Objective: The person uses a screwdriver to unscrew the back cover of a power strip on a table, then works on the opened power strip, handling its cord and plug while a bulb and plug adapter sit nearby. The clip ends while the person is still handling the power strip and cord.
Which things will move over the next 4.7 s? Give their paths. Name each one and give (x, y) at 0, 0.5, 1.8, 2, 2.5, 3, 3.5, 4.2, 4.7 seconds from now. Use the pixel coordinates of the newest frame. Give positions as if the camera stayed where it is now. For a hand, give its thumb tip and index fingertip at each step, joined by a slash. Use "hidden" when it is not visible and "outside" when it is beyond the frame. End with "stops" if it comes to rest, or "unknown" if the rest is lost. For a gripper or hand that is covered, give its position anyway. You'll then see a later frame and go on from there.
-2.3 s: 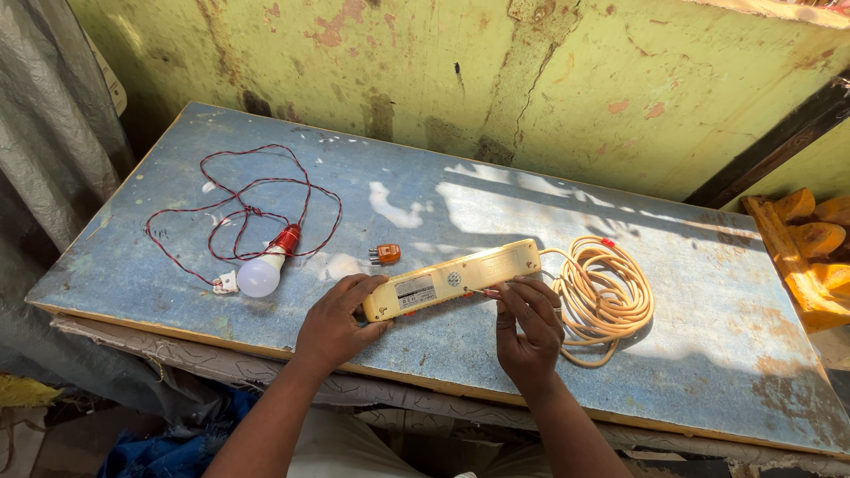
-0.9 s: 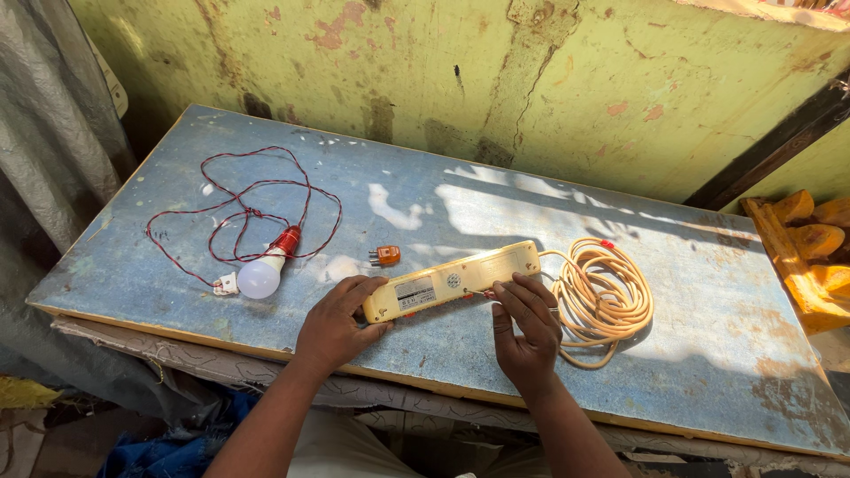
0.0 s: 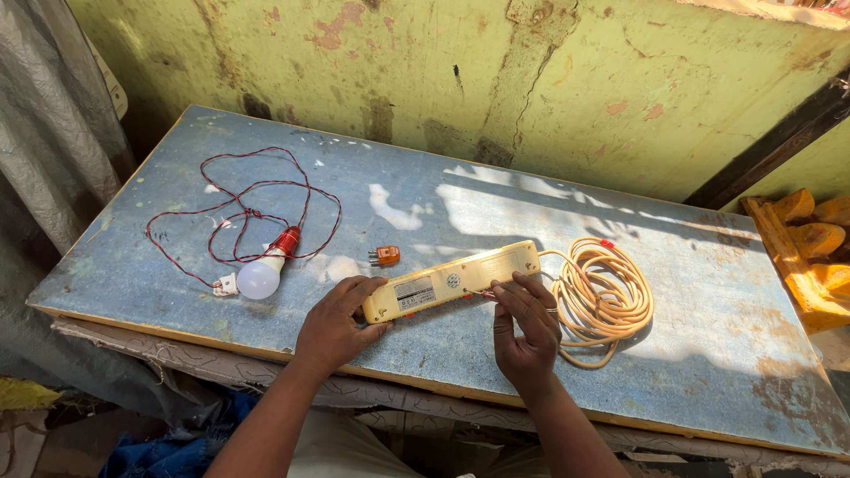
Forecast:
cream power strip with orange sockets: (452, 280) (451, 280) (457, 273) (458, 272) (457, 272) (449, 267) (439, 272) (433, 274) (431, 277)
small red-handled screwdriver: (490, 296) (491, 297) (495, 274) (493, 271) (490, 261) (564, 273) (553, 286) stops
left hand: (389, 330)/(382, 279) (392, 331)/(382, 280) (383, 298)/(409, 284) (385, 299)/(411, 289) (385, 299)/(412, 286) (395, 306)/(382, 258) (380, 307)/(366, 259) (367, 309)/(358, 256) (363, 310)/(356, 266)
right hand: (494, 304)/(492, 292) (491, 305)/(496, 290) (497, 285)/(518, 278) (495, 283)/(511, 275) (506, 276)/(516, 273) (590, 289)/(605, 278) (574, 290)/(586, 275) (567, 286)/(575, 274) (557, 287)/(567, 276)

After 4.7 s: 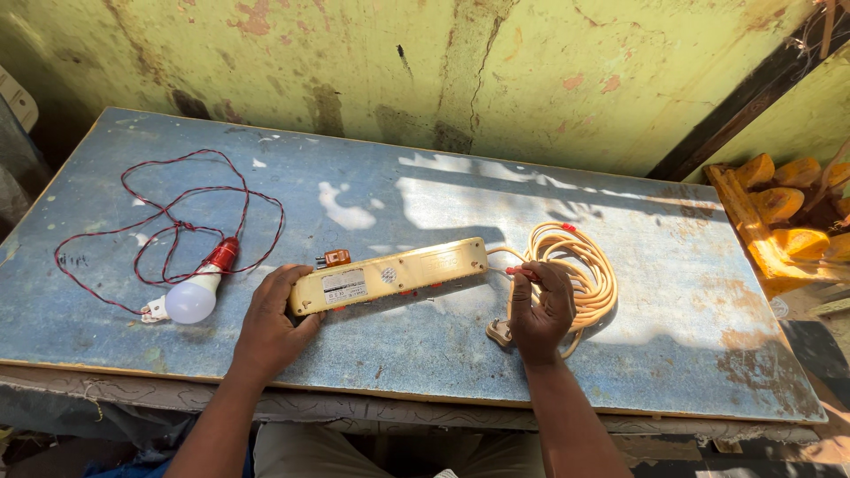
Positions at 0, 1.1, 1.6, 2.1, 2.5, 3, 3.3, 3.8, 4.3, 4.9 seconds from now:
small red-handled screwdriver: (511, 271) (509, 269) (505, 255) (505, 253) (505, 250) (499, 256) (504, 251) stops
left hand: (319, 317)/(307, 270) (324, 315)/(313, 270) (325, 314)/(313, 266) (326, 312)/(314, 265) (325, 309)/(315, 261) (326, 305)/(314, 255) (326, 304)/(312, 252) (325, 304)/(311, 251) stops
right hand: (518, 277)/(527, 265) (508, 271)/(521, 263) (510, 255)/(512, 238) (499, 249)/(508, 234) (501, 247)/(504, 230) (500, 256)/(500, 243) (501, 251)/(507, 236) (506, 243)/(512, 225) (498, 243)/(504, 227) (509, 244)/(512, 229)

